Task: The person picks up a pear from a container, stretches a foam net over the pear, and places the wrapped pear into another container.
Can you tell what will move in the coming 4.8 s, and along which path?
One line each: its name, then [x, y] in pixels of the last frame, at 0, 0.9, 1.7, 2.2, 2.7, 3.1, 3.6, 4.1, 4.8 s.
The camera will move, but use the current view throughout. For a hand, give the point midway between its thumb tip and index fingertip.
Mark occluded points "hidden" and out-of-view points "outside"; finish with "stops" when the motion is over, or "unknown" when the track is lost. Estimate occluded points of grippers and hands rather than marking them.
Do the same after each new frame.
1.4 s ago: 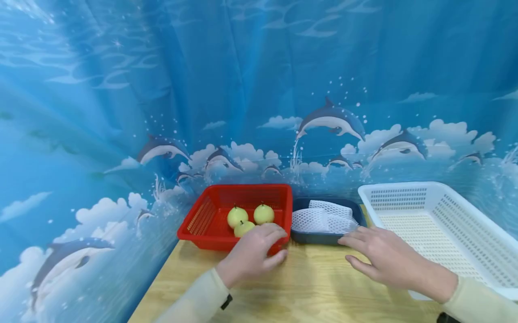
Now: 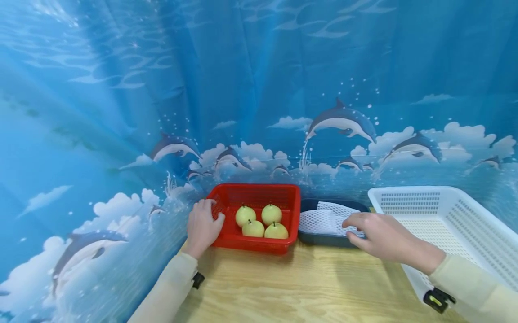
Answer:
yellow-green pear: [276, 232] [276, 232] [276, 232] [276, 232] [276, 232] [272, 232] [272, 233] [271, 232] [269, 224]
left hand: [217, 209] [198, 226] stops
right hand: [343, 232] [327, 230] [283, 216] [264, 221] [262, 232] [267, 235] [268, 234] [269, 234] [265, 227]

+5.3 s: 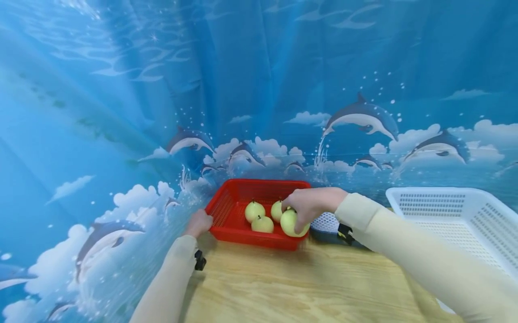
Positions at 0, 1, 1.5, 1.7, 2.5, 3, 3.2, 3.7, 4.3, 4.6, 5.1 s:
yellow-green pear: [294, 223] [348, 276] [351, 283] [352, 283] stops
left hand: [209, 222] [208, 222] [208, 222] [208, 222] [207, 215] [225, 205] [239, 207] [260, 213] [282, 221] [299, 227] [317, 233]
right hand: [289, 223] [350, 279] [353, 282] [352, 284] [348, 278] [369, 264] [384, 262] [406, 257] [414, 254] [401, 238] [363, 219]

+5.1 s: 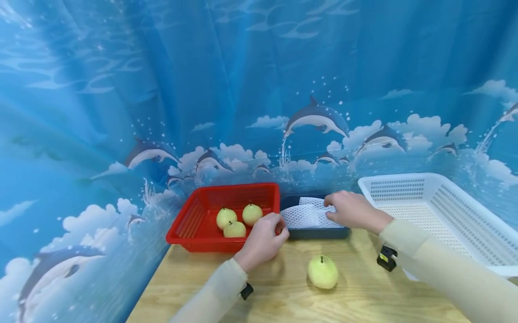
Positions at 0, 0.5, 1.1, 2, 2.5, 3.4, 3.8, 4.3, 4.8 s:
white foam net: [299, 216] [299, 216] [299, 213] [305, 219] [318, 252] [331, 266] [317, 238] [327, 245] [324, 248]
left hand: [286, 230] [286, 233] [286, 233] [284, 214] [316, 228] [321, 240] [316, 229] [316, 231] [307, 238]
right hand: [325, 211] [302, 207] [305, 205] [320, 207] [318, 225] [327, 233] [327, 226] [331, 224] [330, 237]

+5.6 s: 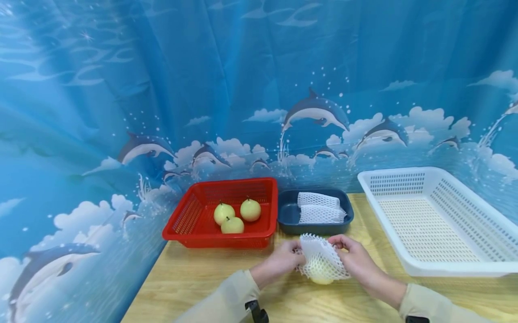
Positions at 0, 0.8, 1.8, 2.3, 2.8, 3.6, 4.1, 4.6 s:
yellow-green pear: [321, 269] [322, 268] [323, 268] [325, 260] [329, 251] stops
white foam net: [322, 257] [322, 265] [323, 268] [324, 259] [328, 251] [330, 249] [330, 249] [328, 253]
left hand: [306, 259] [303, 270] [317, 271] [319, 260] [324, 254] [325, 252] [329, 248] [325, 249]
right hand: [329, 248] [336, 261] [325, 268] [327, 260] [332, 252] stops

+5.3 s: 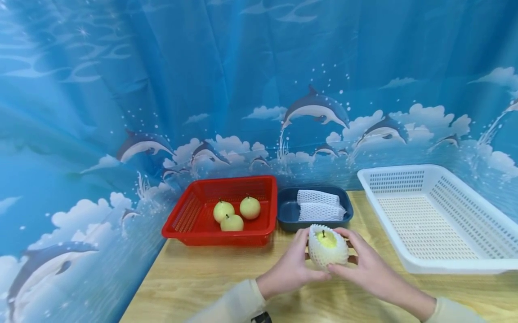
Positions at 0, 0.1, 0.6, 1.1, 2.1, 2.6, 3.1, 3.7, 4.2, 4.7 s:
left hand: [327, 251] [328, 250] [324, 249] [322, 252] [317, 242] [318, 240] [321, 238] [316, 239] [322, 241] [330, 243]

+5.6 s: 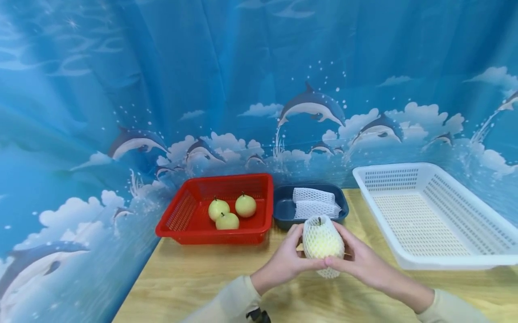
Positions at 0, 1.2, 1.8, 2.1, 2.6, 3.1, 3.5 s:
yellow-green pear: [323, 244] [369, 178] [384, 171] [389, 175] [389, 188] [387, 194] [386, 194]
white foam net: [322, 244] [365, 177] [380, 170] [386, 175] [385, 188] [384, 193] [383, 193]
left hand: [323, 242] [319, 242] [321, 248] [322, 253] stops
right hand: [325, 239] [364, 176] [380, 169] [386, 175] [386, 188] [388, 190] [384, 189]

